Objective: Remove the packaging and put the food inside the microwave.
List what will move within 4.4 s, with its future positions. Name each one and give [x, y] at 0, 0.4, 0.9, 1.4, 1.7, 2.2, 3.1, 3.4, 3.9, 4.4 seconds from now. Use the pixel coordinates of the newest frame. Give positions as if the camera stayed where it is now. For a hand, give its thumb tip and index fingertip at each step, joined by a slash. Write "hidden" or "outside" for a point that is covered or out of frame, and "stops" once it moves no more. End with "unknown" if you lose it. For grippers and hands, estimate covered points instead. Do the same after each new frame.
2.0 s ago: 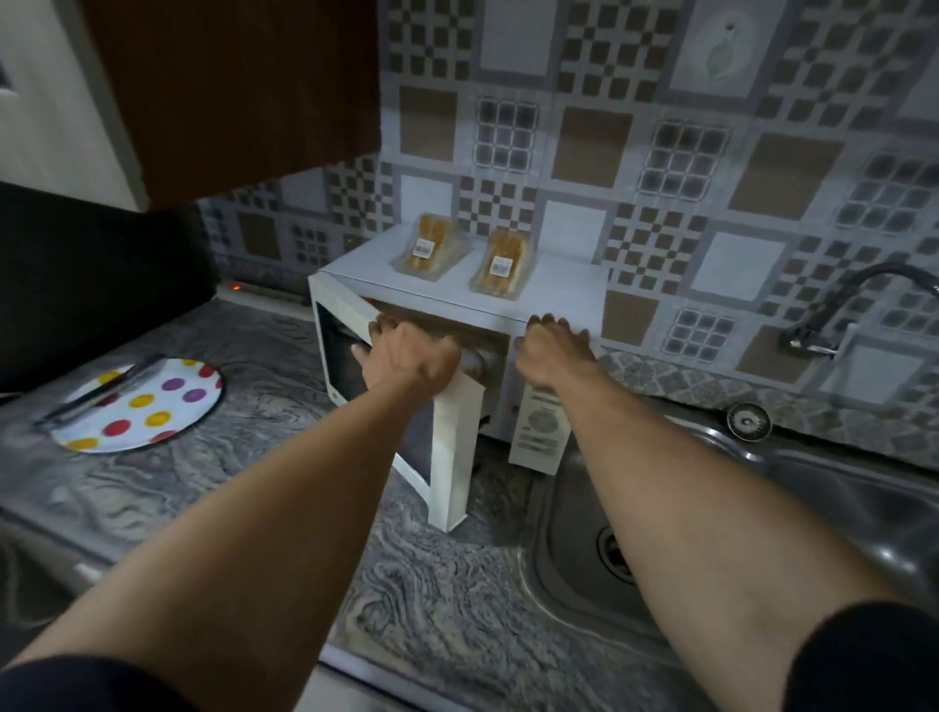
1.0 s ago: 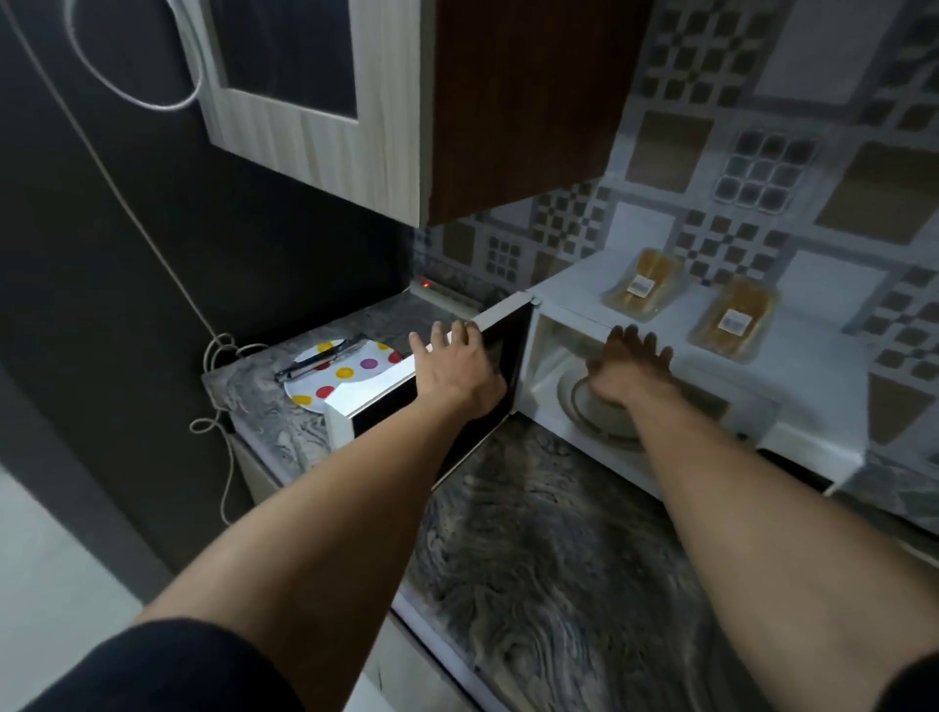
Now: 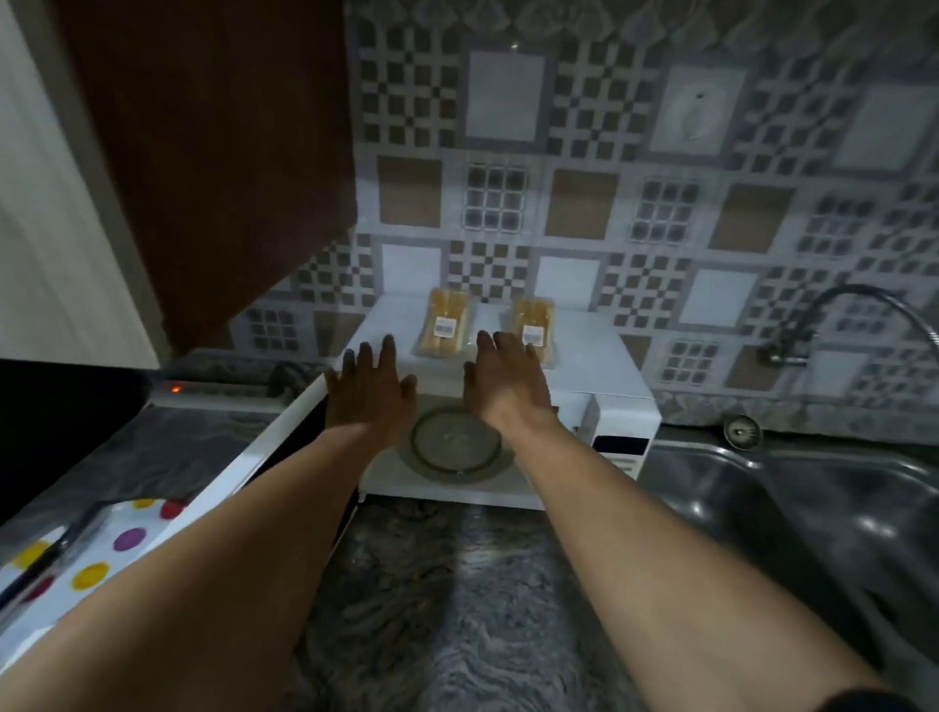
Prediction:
clear plastic sandwich container: [534, 329] [534, 329] [530, 320] [542, 341] [548, 390] [531, 521] [517, 586] [515, 586] [517, 589] [522, 600]
clear plastic sandwich container: [445, 323] [445, 323] [462, 317] [451, 327] [442, 386] [426, 516] [410, 571] [406, 573] [405, 577] [393, 582]
triangular sandwich: [534, 324] [534, 324] [530, 318] [542, 339] [548, 388] [531, 521] [517, 587] [515, 588] [517, 591] [522, 603]
triangular sandwich: [446, 320] [446, 320] [458, 313] [448, 324] [440, 384] [426, 513] [410, 570] [405, 573] [405, 576] [393, 579]
left hand: [411, 371]/[387, 329] [475, 334]/[429, 282] [479, 342]/[441, 278] [476, 365]/[430, 287] [474, 435]/[409, 340] [459, 575]/[393, 477] [442, 614]/[386, 542] [441, 611]/[382, 545] [434, 615]/[382, 546] [459, 626]/[446, 597]
right hand: [472, 359]/[482, 332] [502, 337]/[556, 292] [500, 344]/[558, 290] [507, 376]/[572, 310] [503, 437]/[583, 356] [490, 580]/[566, 490] [486, 631]/[544, 558] [485, 631]/[545, 559] [484, 635]/[546, 561] [505, 651]/[529, 601]

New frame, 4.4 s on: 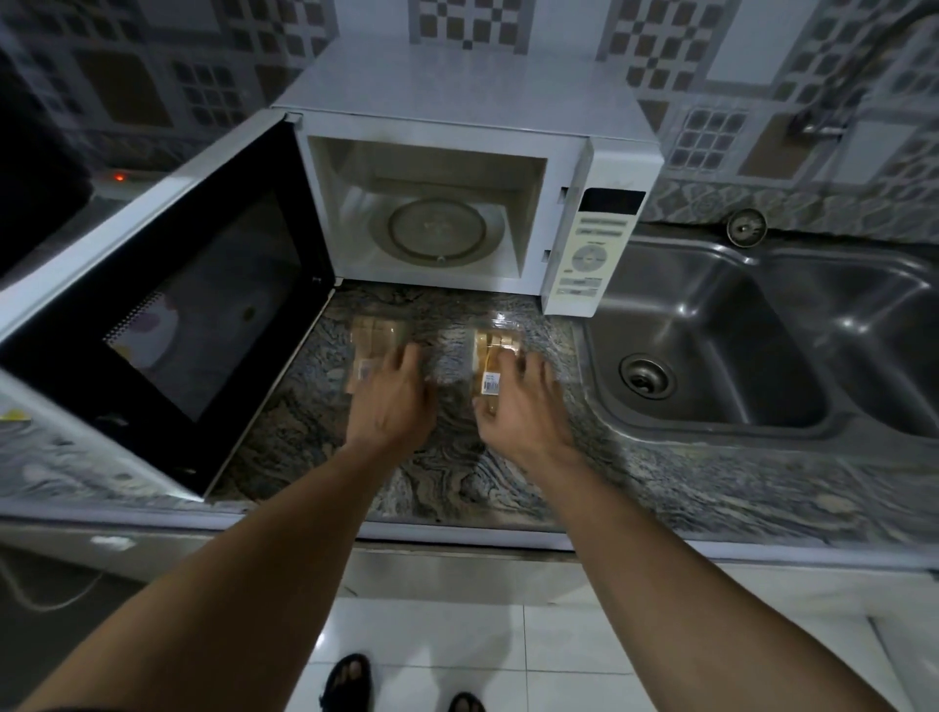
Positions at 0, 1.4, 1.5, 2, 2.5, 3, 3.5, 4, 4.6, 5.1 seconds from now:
clear plastic sandwich container: [496, 364] [496, 370] [496, 369] [495, 372] [495, 360] [491, 349] [503, 345] [497, 369] stops
triangular sandwich: [496, 364] [496, 368] [496, 367] [492, 374] [492, 374] [489, 358] [501, 356] [548, 377] [569, 327] [525, 276]
left hand: [432, 377]/[419, 354] [467, 426]/[474, 427] [462, 423]/[468, 431] [476, 355]/[482, 298] [481, 300]/[481, 283] [478, 297]/[464, 310] [477, 302]/[458, 314] [482, 328]/[464, 328] [456, 386]/[473, 352] [447, 363]/[450, 334]
right hand: [477, 397]/[501, 358] [511, 408]/[493, 402] [507, 402]/[495, 394] [517, 348]/[513, 346] [505, 355]/[543, 323] [473, 362]/[522, 348] [495, 356]/[532, 341] [540, 367]/[585, 363] [562, 317]/[608, 301] [518, 266]/[559, 251]

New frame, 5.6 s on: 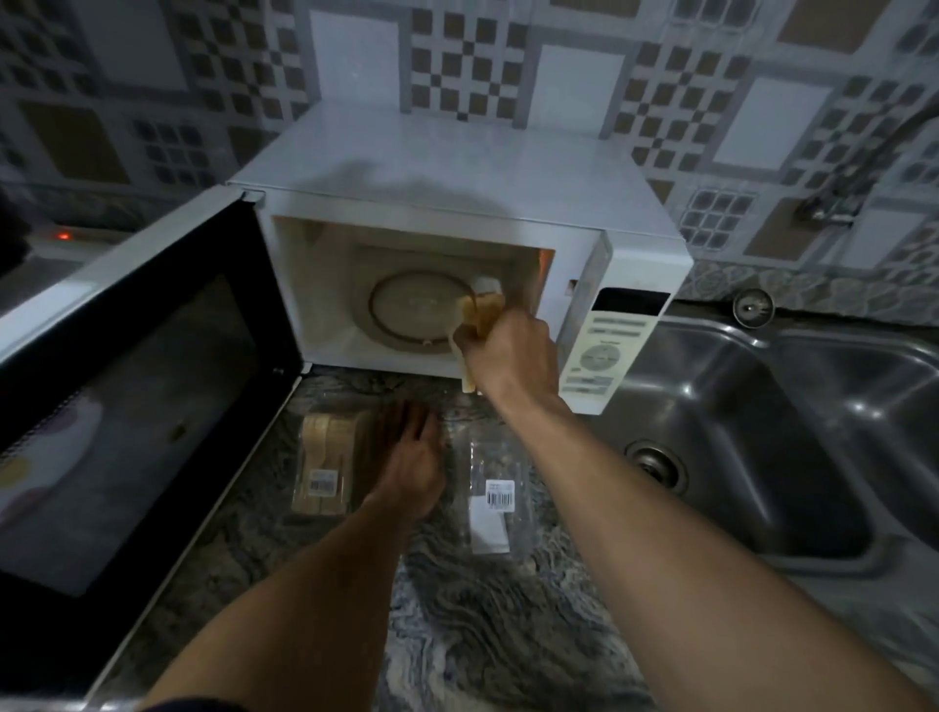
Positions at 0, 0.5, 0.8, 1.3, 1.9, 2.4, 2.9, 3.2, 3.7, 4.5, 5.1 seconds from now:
clear plastic sandwich container: [329, 462] [329, 462] [329, 462] [329, 462] [329, 462] [329, 462] [330, 457] [351, 454] [351, 456] [353, 452] [346, 443]
triangular sandwich: [478, 326] [460, 303] [453, 293] stops
triangular sandwich: [329, 461] [329, 461] [329, 461] [329, 461] [329, 461] [329, 461] [328, 455] [348, 453] [345, 458] stops
left hand: [440, 438]/[434, 397] [441, 429]/[436, 396] [441, 425]/[435, 395] [439, 426]/[433, 402] [427, 470]/[427, 422] [393, 587]/[395, 573] [291, 518]/[287, 490] [312, 499]/[328, 481] [314, 495]/[331, 483] [313, 507]/[327, 480] [323, 400]/[329, 386]
right hand: [464, 321]/[502, 301] [448, 294]/[483, 279] [446, 284]/[466, 274] [435, 289]/[471, 270] [462, 342]/[477, 298] [406, 415]/[421, 382] [345, 514]/[350, 468] [364, 512]/[372, 470] [365, 523]/[359, 519] [379, 497]/[363, 460] [388, 461]/[404, 408]

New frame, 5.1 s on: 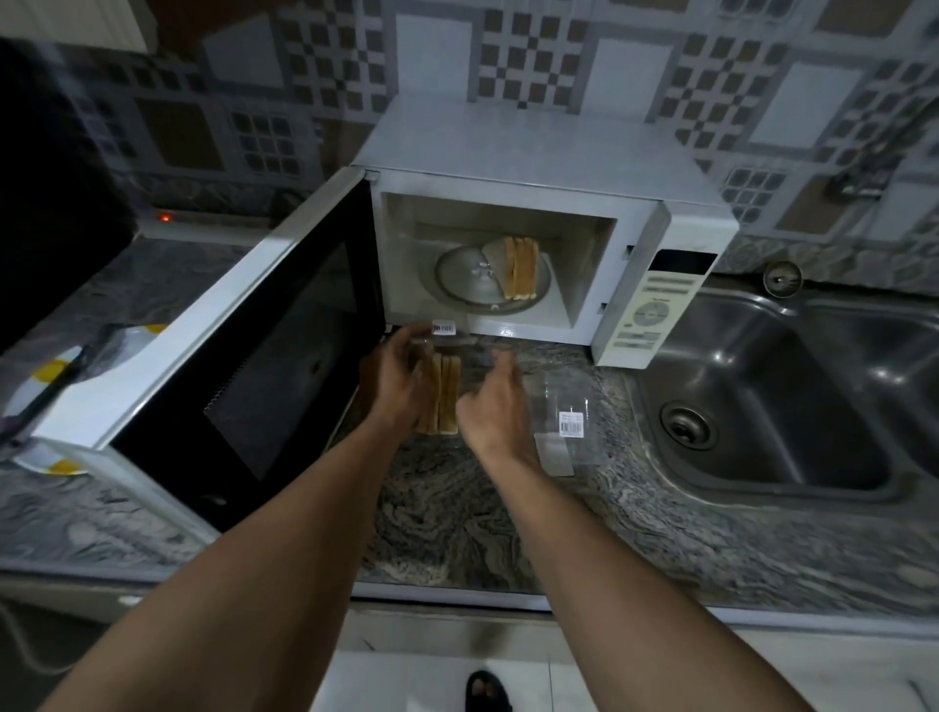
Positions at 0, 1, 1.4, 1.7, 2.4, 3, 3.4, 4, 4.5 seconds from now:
clear plastic sandwich container: [439, 385] [439, 387] [439, 386] [443, 385] [465, 413] stops
triangular sandwich: [440, 393] [463, 373] [497, 382] [515, 353] [512, 303] [492, 257] [479, 267] stops
left hand: [428, 345]/[428, 335] [416, 334]/[415, 314] [413, 347]/[415, 327] [418, 375]/[425, 352] [404, 440]/[429, 410] [426, 373]/[425, 361] stops
right hand: [480, 395]/[490, 353] [443, 375]/[474, 375] [476, 373]/[501, 387] [501, 346]/[529, 349] [506, 305]/[520, 300] [478, 262]/[495, 253] [470, 262]/[486, 258] [462, 253]/[485, 251] [477, 254]/[497, 246]

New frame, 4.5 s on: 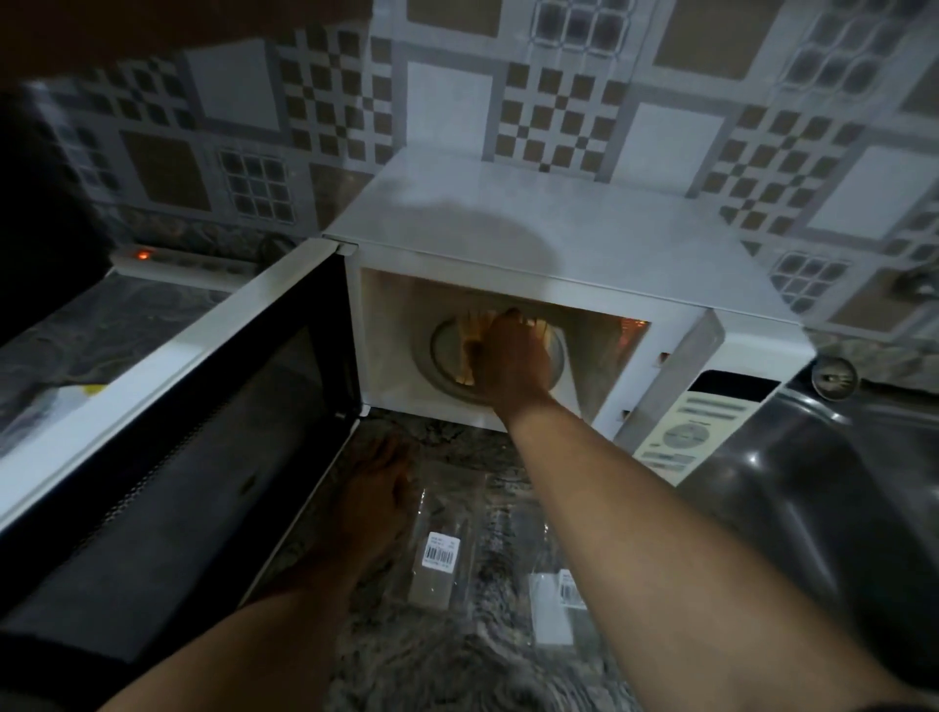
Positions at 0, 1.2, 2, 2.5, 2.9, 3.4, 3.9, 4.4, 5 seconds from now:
left hand: [405, 475]/[405, 452] [395, 621]/[415, 585] [391, 602]/[398, 600] [396, 623]/[389, 614] [397, 595]/[390, 565] [396, 617]/[399, 608] [381, 580]/[378, 576] [537, 580]/[532, 594] [540, 630]/[523, 596]
right hand: [477, 339]/[503, 329] [458, 606]/[472, 564] [466, 606]/[471, 539] [459, 610]/[471, 555] [444, 598]/[453, 564] [444, 612]/[462, 583] [444, 610]/[451, 589] [561, 585]/[605, 521] [601, 647]/[598, 601]

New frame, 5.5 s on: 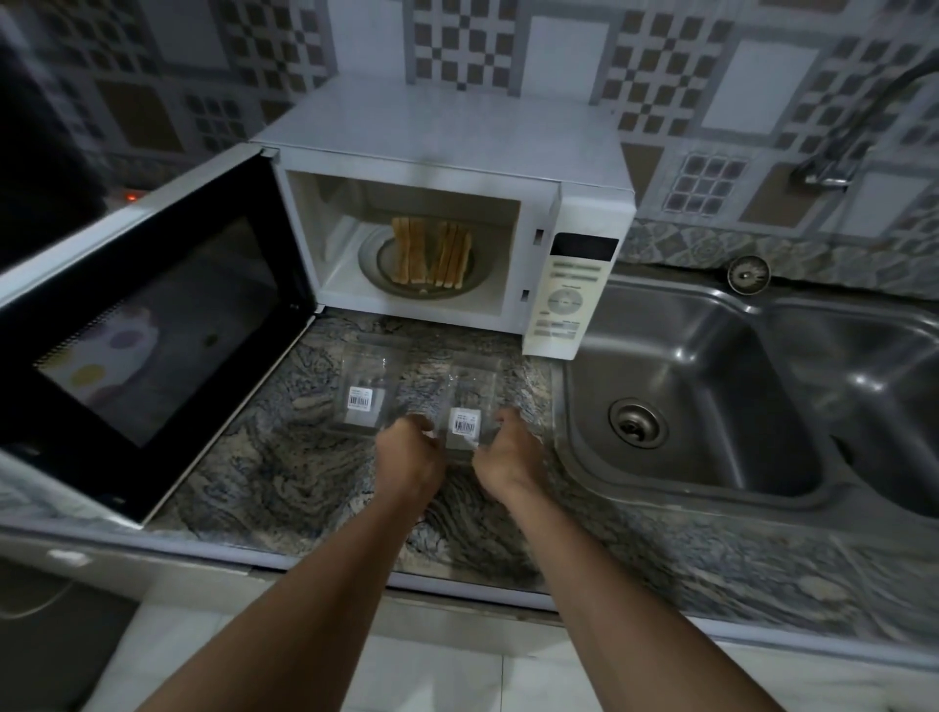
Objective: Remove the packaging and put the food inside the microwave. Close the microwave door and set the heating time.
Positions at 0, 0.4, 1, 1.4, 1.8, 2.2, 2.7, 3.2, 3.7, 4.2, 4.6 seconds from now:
white microwave door with dark window: [147, 330] [147, 330] [147, 330] [147, 330] [147, 330] [147, 330] [147, 330] [147, 330] [169, 350] [148, 329] [162, 346]
clear plastic sandwich container: [469, 405] [466, 398] [462, 393] [457, 322] [483, 147] [505, 80] [499, 80] [493, 97] stops
clear plastic sandwich container: [365, 386] [372, 377] [365, 383] [356, 294] [336, 112] [397, 71] [412, 84] [408, 91] stops
left hand: [435, 436]/[433, 435] [400, 394]/[347, 364] [393, 417]/[339, 336] [377, 337]/[308, 232] [369, 168]/[269, 11] [421, 105]/outside [442, 115]/[386, 25] [402, 68]/[349, 3] [246, 155]/[250, 164] [120, 187]/[148, 203] [143, 213]/[180, 210]
right hand: [479, 449]/[488, 425] [430, 411]/[499, 360] [426, 423]/[486, 351] [414, 365]/[500, 271] [436, 199]/[552, 86] [459, 113]/[539, 31] [459, 108]/[527, 42] [458, 74]/[518, 26] [321, 120]/[389, 71] [170, 228]/[233, 183] [109, 285]/[186, 298]

